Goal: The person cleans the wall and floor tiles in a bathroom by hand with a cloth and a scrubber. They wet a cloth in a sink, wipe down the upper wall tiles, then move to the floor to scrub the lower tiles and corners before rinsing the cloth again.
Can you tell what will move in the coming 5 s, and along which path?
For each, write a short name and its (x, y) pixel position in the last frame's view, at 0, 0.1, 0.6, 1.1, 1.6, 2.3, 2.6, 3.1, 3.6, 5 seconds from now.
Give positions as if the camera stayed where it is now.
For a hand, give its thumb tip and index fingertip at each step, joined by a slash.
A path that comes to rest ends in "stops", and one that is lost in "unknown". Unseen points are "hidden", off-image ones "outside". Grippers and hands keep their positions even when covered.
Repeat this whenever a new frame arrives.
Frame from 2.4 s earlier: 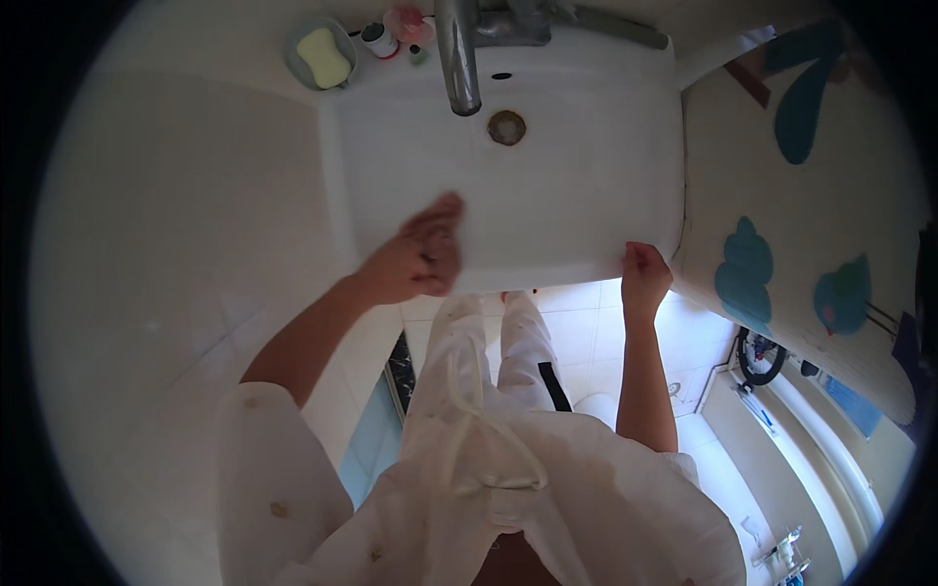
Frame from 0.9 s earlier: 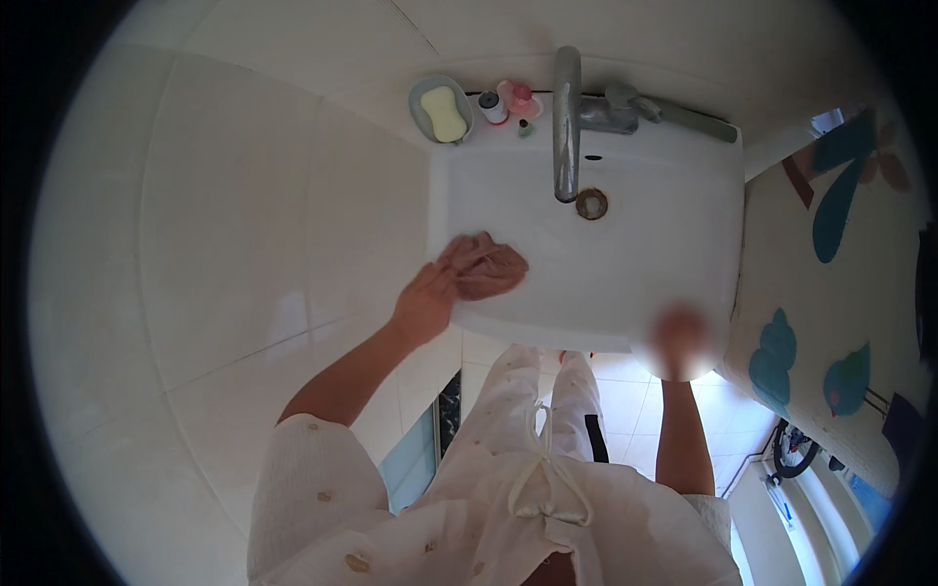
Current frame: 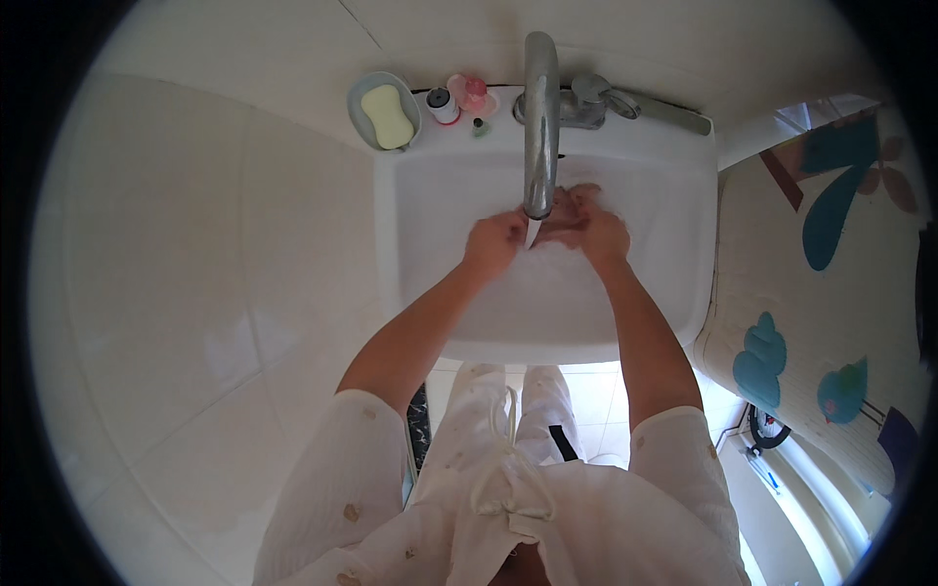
pink cloth: (563, 215) (571, 209) (536, 214) (518, 217) (523, 240) (540, 263) (523, 246) (544, 274) (561, 297) (237, 576)
left hand: (516, 233)/(514, 216) (512, 226)/(511, 216) (472, 220)/(471, 222) (510, 248)/(501, 218) (500, 260)/(497, 239) (528, 258)/(523, 257) (475, 220)/(496, 231) (545, 225)/(549, 235) (547, 268)/(546, 282) outside
right hand: (561, 231)/(582, 198) (567, 228)/(592, 206) (621, 221)/(620, 214) (564, 232)/(575, 217) (603, 165)/(623, 130) (554, 232)/(527, 238) (487, 245)/(494, 244) (550, 243)/(546, 249) (570, 255)/(562, 269) (201, 546)/(169, 514)

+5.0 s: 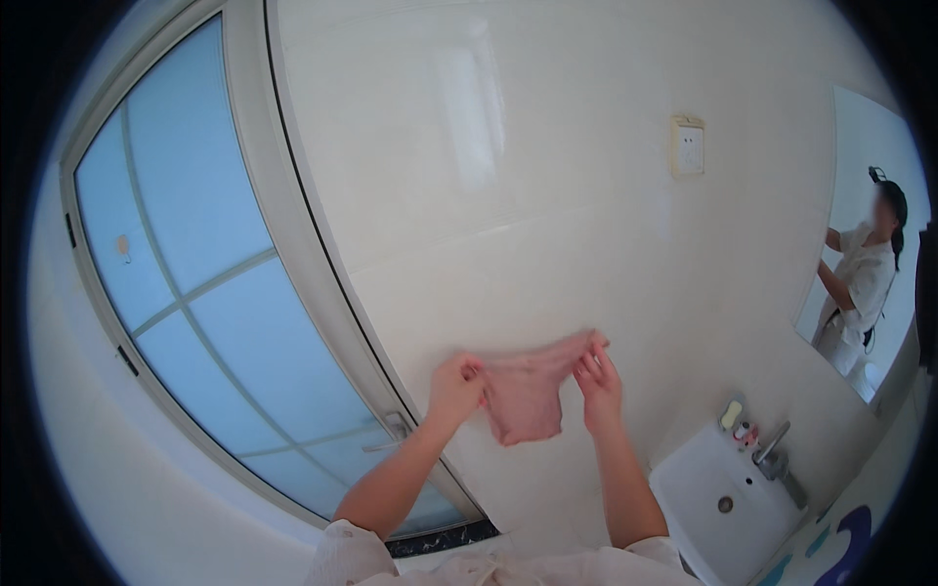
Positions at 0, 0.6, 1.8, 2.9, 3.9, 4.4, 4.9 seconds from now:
pink cloth: (526, 390) (493, 69) (528, 116) (513, 0) (622, 91) (525, 132) (529, 143)
left hand: (484, 376)/(482, 372) (382, 225)/(364, 185) (441, 199)/(434, 132) (345, 142)/(298, 100) (359, 128)/(305, 95) stops
right hand: (579, 370)/(587, 349) (451, 65)/(479, 7) (502, 80)/(536, 30) outside (579, 96)/(601, 61) (492, 130)/(495, 79) (493, 122)/(489, 70)

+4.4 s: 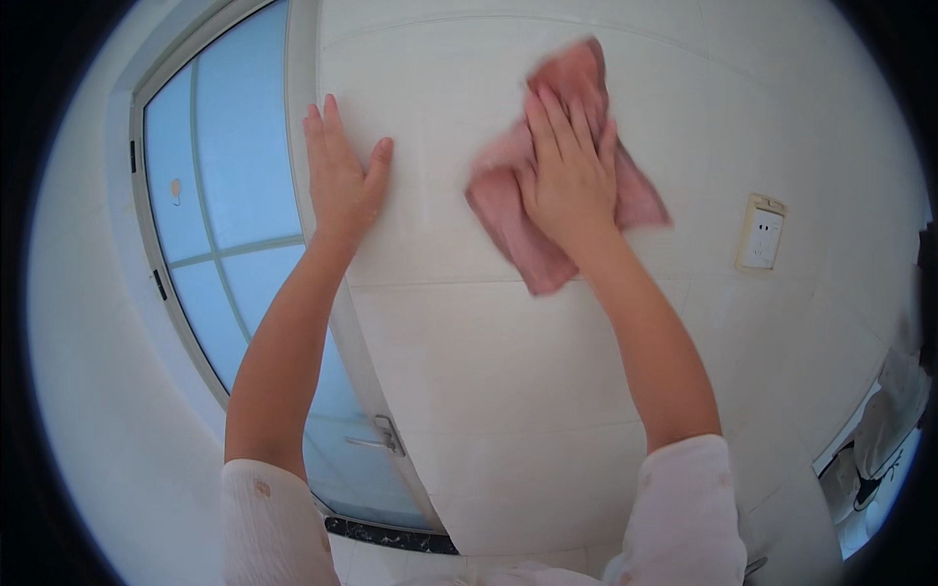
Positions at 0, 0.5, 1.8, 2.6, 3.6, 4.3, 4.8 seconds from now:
pink cloth: (561, 176) (563, 189) (516, 218) (452, 302) (700, 361) (599, 408) (723, 397)
left hand: (387, 140)/(331, 99) (380, 145)/(333, 99) (420, 264)/(407, 187) (376, 302)/(375, 273) (387, 310)/(347, 260) (392, 322)/(345, 275) (384, 313)/(360, 280)
right hand: (525, 166)/(535, 108) (530, 157)/(531, 96) (501, 186)/(511, 123) (424, 304)/(410, 250) (693, 336)/(720, 322) (592, 400)/(595, 376) (731, 390)/(744, 386)

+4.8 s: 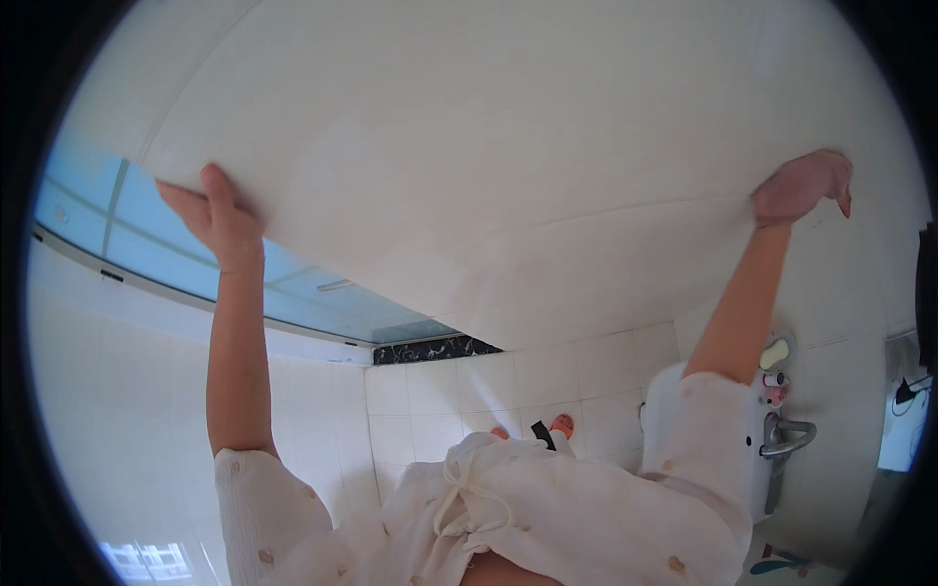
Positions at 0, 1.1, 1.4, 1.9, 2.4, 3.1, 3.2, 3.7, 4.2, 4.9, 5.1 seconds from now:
pink cloth: (802, 186) (438, 254) (455, 305) (779, 229) (539, 277) (497, 308) (477, 340) (713, 307) (470, 338) (653, 315) (488, 347)
left hand: (204, 163)/(176, 144) (404, 302)/(379, 285) (443, 320)/(403, 306) (436, 317)/(394, 315) (423, 313)/(385, 310) (427, 310)/(389, 307) (425, 307)/(389, 305) (422, 315)/(385, 311) (424, 307)/(387, 302) stops
right hand: (813, 179)/(830, 180) (395, 255)/(383, 238) (455, 309)/(443, 287) (769, 206)/(781, 208) (540, 272)/(548, 257) (496, 314)/(495, 298) (474, 344)/(466, 329) (690, 277)/(705, 277) (480, 341)/(475, 329) (645, 295)/(650, 288) (497, 338)/(500, 334)

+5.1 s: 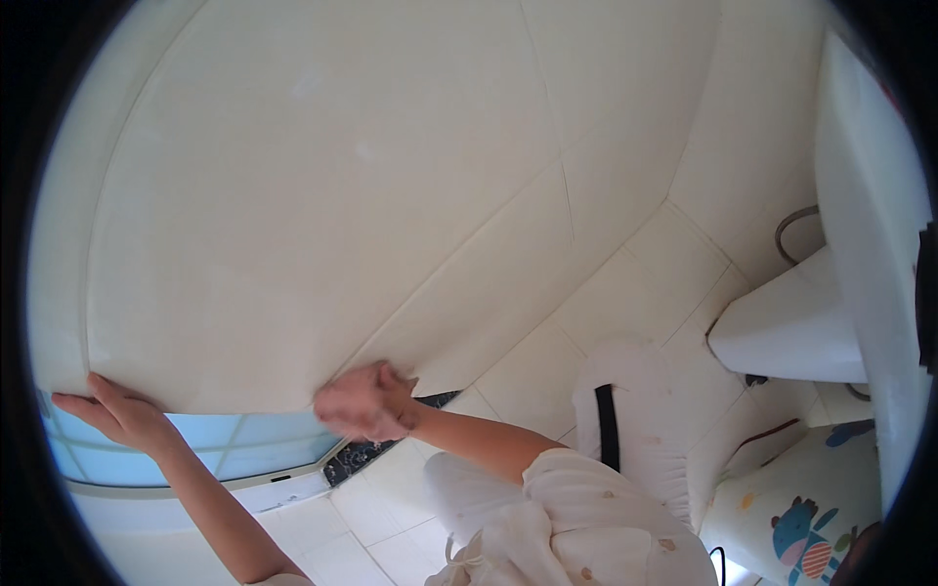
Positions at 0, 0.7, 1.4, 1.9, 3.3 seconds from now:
pink cloth: (362, 403) (676, 115) (412, 361) (678, 129) (597, 268)
left hand: (86, 374)/(60, 387) (89, 404)/(82, 397) (354, 404)/(338, 368) (339, 383)/(339, 352) (352, 370)/(344, 334)
right hand: (369, 378)/(370, 367) (671, 89)/(678, 88) (389, 327)/(403, 310) (663, 108)/(676, 107) (581, 256)/(587, 252)

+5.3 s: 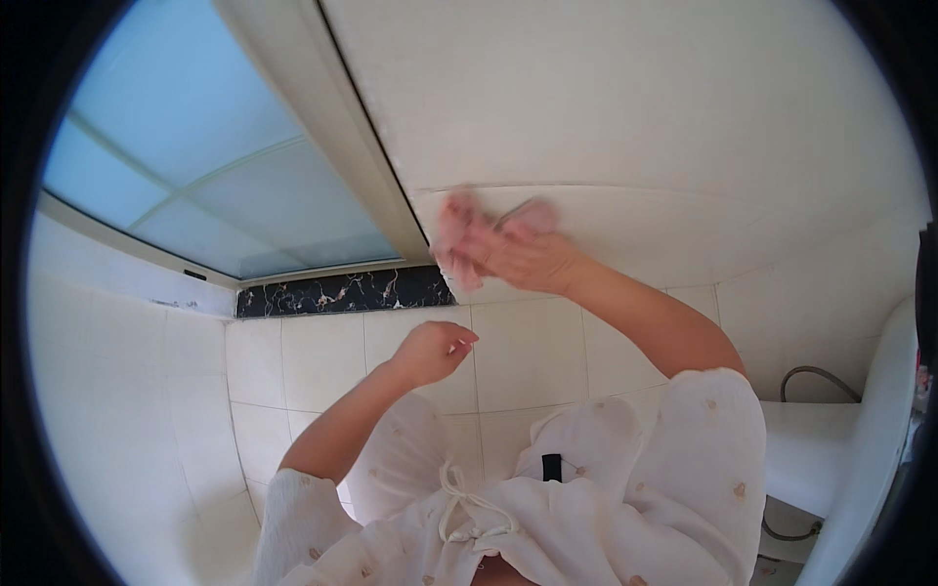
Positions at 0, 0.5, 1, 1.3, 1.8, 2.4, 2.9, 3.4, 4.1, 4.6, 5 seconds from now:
pink cloth: (484, 237) (510, 299) (652, 402) (651, 398) (708, 366) hidden hidden (672, 349) (687, 372) (682, 345) hidden
left hand: (465, 348)/(472, 341) (476, 369)/(480, 360) (548, 370)/(550, 370) (567, 349)/(576, 322) (567, 358)/(580, 310) stops
right hand: (483, 261)/(468, 238) (507, 327)/(497, 320) (640, 405)/(655, 404) (651, 389)/(662, 388) (716, 372)/(718, 375) (707, 413)/(710, 418) (706, 400)/(707, 404) (666, 349)/(673, 351) (677, 378)/(691, 369) (683, 357)/(682, 348) (709, 402)/(710, 406)

